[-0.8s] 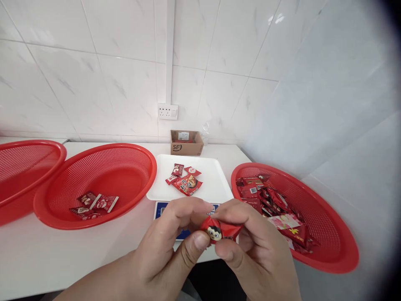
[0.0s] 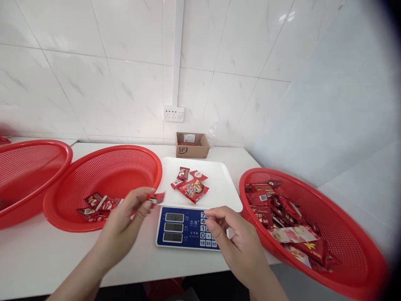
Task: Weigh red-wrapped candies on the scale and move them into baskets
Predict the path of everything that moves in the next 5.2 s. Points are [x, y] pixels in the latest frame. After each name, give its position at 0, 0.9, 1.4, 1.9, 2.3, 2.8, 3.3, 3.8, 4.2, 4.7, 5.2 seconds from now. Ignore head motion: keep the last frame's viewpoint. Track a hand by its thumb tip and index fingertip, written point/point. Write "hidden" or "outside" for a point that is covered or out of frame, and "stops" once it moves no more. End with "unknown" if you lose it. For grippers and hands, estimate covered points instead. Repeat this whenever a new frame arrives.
red packet with white circle: [199, 176] [199, 176] [199, 176] [196, 174] [195, 192] [212, 236] [204, 180] stops
large red printed snack packet: [194, 190] [196, 195] [193, 196] [195, 200] [195, 200] [195, 200] [195, 200] [195, 200] [195, 200] [192, 197] [193, 191]
small narrow red candy: [176, 183] [176, 183] [176, 183] [176, 183] [176, 183] [176, 183] [176, 183] [176, 183] [176, 183] [174, 197] [176, 193]
left hand: [148, 204]/[152, 194] [181, 195]/[185, 192] [185, 194]/[189, 191] [189, 201]/[194, 189] [188, 182]/[189, 181] [185, 218]/[185, 192] [177, 204]/[181, 196] [162, 216]/[167, 207] [159, 221]/[164, 213] [149, 216]/[152, 205] [151, 202]/[161, 178]
right hand: [209, 221]/[204, 218] [196, 207]/[192, 196] [196, 198]/[192, 189] [204, 175]/[198, 171] [202, 182]/[195, 180] [225, 210]/[221, 209] [211, 175]/[206, 174] [177, 179]/[177, 172] [179, 176]/[179, 171] [175, 208]/[169, 191] [175, 197]/[172, 186]

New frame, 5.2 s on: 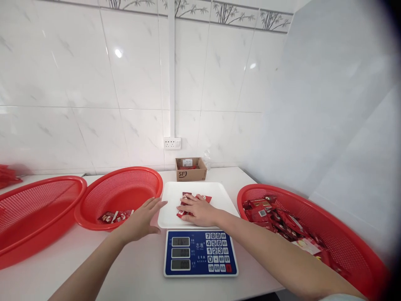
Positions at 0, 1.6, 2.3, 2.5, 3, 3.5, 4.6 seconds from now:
small narrow red candy: [180, 213] [182, 212] [182, 212] [182, 212] [184, 212] [184, 209] [128, 204]
red plastic basket: [36, 217] [112, 186] [119, 191] [125, 192] stops
left hand: [157, 227]/[166, 202] [84, 196]/[84, 203] [122, 218]/[124, 214] [140, 208]/[142, 204] [183, 206]/[180, 195] [184, 212]/[189, 207] [190, 198]/[190, 194]
right hand: [180, 218]/[176, 209] [272, 238]/[268, 223] [273, 240]/[269, 224] [272, 240]/[268, 224] [270, 238]/[267, 225] [271, 239]/[267, 226] [242, 222]/[240, 208]

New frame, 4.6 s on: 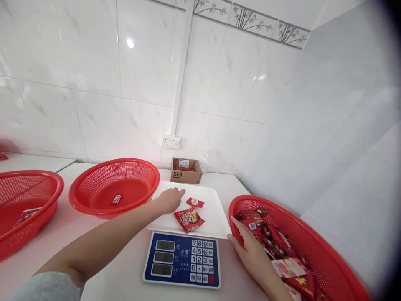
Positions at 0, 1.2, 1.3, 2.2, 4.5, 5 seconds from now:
large red printed snack packet: [189, 220] [201, 216] [201, 215] [202, 202] [120, 188] [120, 188]
small dark red square candy: [182, 194] [124, 201] [124, 201] [124, 201] hidden hidden
left hand: [181, 201]/[182, 196] [201, 220]/[205, 200] [203, 218]/[205, 200] [208, 208]/[203, 195] [146, 211]/[141, 197] [146, 209]/[141, 197]
right hand: [232, 233]/[231, 218] [232, 234]/[232, 219] [232, 235]/[231, 220] [231, 235]/[230, 221] [250, 235]/[250, 230] unknown

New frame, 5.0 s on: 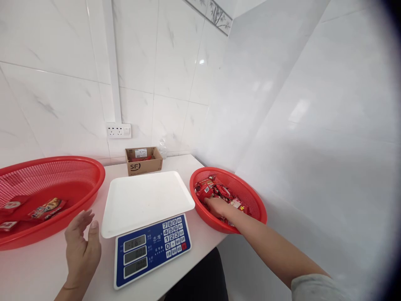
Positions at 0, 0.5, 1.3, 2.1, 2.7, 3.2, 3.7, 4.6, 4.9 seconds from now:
dark red packet with gold symbol: hidden hidden [137, 207] [137, 207] [137, 207] [137, 207] [137, 207] [135, 200] [139, 199]
small red and gold packet: hidden hidden [161, 189] [152, 194] [158, 201] [164, 209] [164, 207] [156, 192] [156, 192]
left hand: [98, 221]/[87, 210] [98, 222]/[90, 209] [98, 223]/[94, 211] [99, 222]/[98, 211] [100, 223]/[102, 213] [100, 223]/[101, 213] [101, 222]/[102, 213] [101, 221]/[101, 211] [101, 220]/[100, 210]

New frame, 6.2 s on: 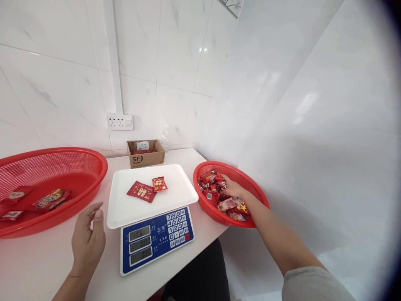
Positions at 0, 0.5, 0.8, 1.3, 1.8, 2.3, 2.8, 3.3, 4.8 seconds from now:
dark red packet with gold symbol: [142, 191] [142, 191] [142, 191] [142, 191] [142, 191] [142, 191] [142, 191] [146, 180] [146, 181]
maroon packet with checkered ends: hidden [223, 182] [195, 201] [155, 215] [140, 207] [140, 206] [138, 199] [145, 204] [143, 203]
maroon packet with pale lettering: hidden hidden hidden [164, 229] [180, 214] [188, 215] [191, 217] [190, 218] [163, 199]
small dark red candy: hidden hidden hidden [177, 212] [192, 206] [199, 207] [202, 209] [201, 210] [196, 210]
small red and white candy: hidden [236, 177] [216, 191] [185, 214] [201, 207] [208, 210] [209, 213] [210, 213] [204, 211]
left hand: [100, 211]/[101, 203] [97, 214]/[99, 204] [153, 223]/[152, 205] [155, 217]/[153, 206] [143, 207]/[141, 195] [146, 206]/[150, 206] [144, 195]/[147, 197] [154, 192]/[156, 186] [167, 191]/[161, 177]
right hand: [219, 184]/[219, 180] [227, 180]/[230, 168] [203, 197]/[207, 178] [170, 224]/[178, 196] [188, 213]/[194, 195] [195, 213]/[200, 197] [198, 215]/[202, 199] [198, 217]/[202, 200] [192, 212]/[197, 196]

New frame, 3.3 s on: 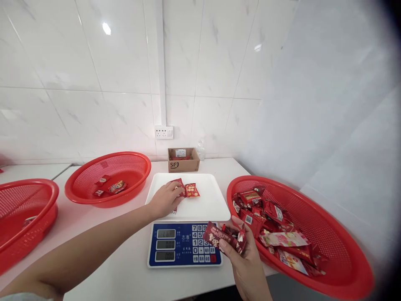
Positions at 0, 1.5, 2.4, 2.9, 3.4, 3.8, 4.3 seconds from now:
dark red packet with gold symbol: [177, 185] [168, 186] stops
maroon packet with pale lettering: [215, 236] [191, 206] [190, 201] stops
small dark red candy: [229, 231] [222, 228] [219, 232] [220, 233] [192, 231] [167, 194] [166, 193]
small red and white candy: [241, 239] [233, 234] [230, 236] [233, 237] [219, 250] [268, 239] [265, 231]
left hand: [183, 197]/[186, 192] [195, 199]/[192, 184] [193, 207]/[190, 188] [203, 218]/[204, 202] [192, 228]/[196, 231] [170, 194]/[173, 190] [178, 192]/[176, 179]
right hand: [224, 238]/[233, 219] [217, 230]/[226, 213] [216, 233]/[223, 217] [217, 235]/[224, 214] [207, 243]/[201, 223] [252, 232]/[254, 226] [254, 228]/[257, 219]

